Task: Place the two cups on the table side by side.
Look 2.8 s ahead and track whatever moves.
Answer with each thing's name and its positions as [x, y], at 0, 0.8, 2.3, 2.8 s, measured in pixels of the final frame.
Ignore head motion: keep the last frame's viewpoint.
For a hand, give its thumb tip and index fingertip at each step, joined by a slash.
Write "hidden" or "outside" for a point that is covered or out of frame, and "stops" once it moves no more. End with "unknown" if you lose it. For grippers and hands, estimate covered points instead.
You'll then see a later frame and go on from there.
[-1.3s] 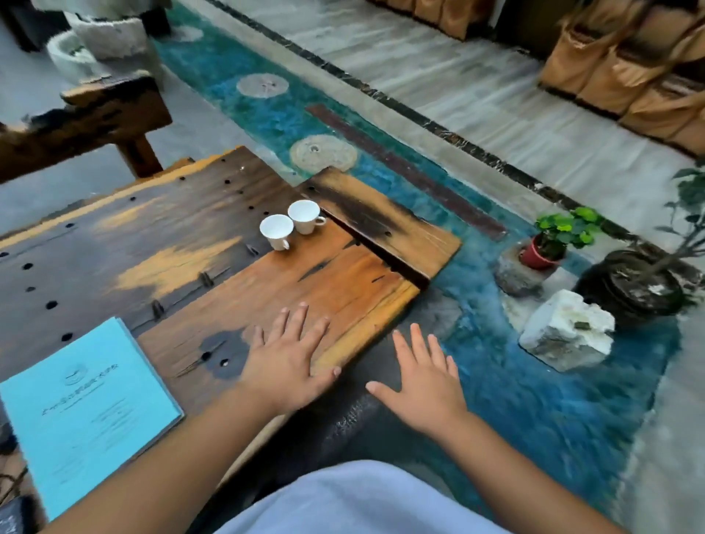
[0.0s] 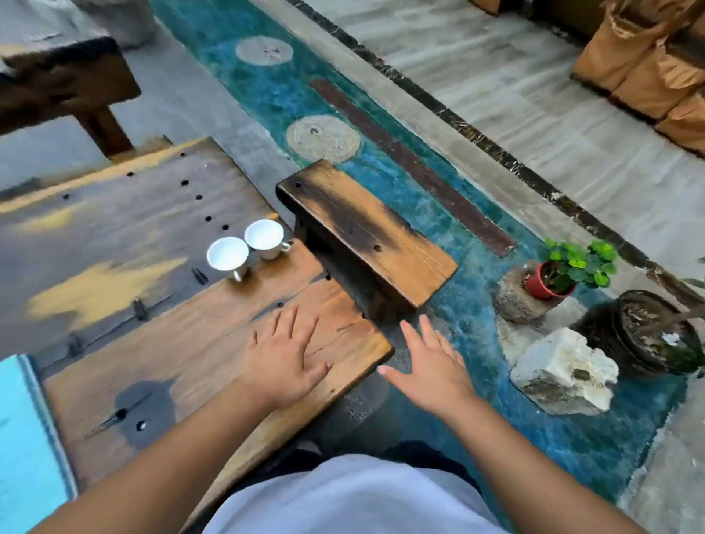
small white cup: [228, 257] [228, 257] [277, 319] [308, 354]
small white cup: [264, 238] [264, 238] [309, 293] [338, 333]
left hand: [329, 357]/[314, 309] [246, 261]/[209, 241] [292, 333]/[259, 300] [322, 373]/[287, 335]
right hand: [378, 365]/[401, 318] [276, 250]/[266, 217] [315, 313]/[301, 278] [347, 355]/[328, 313]

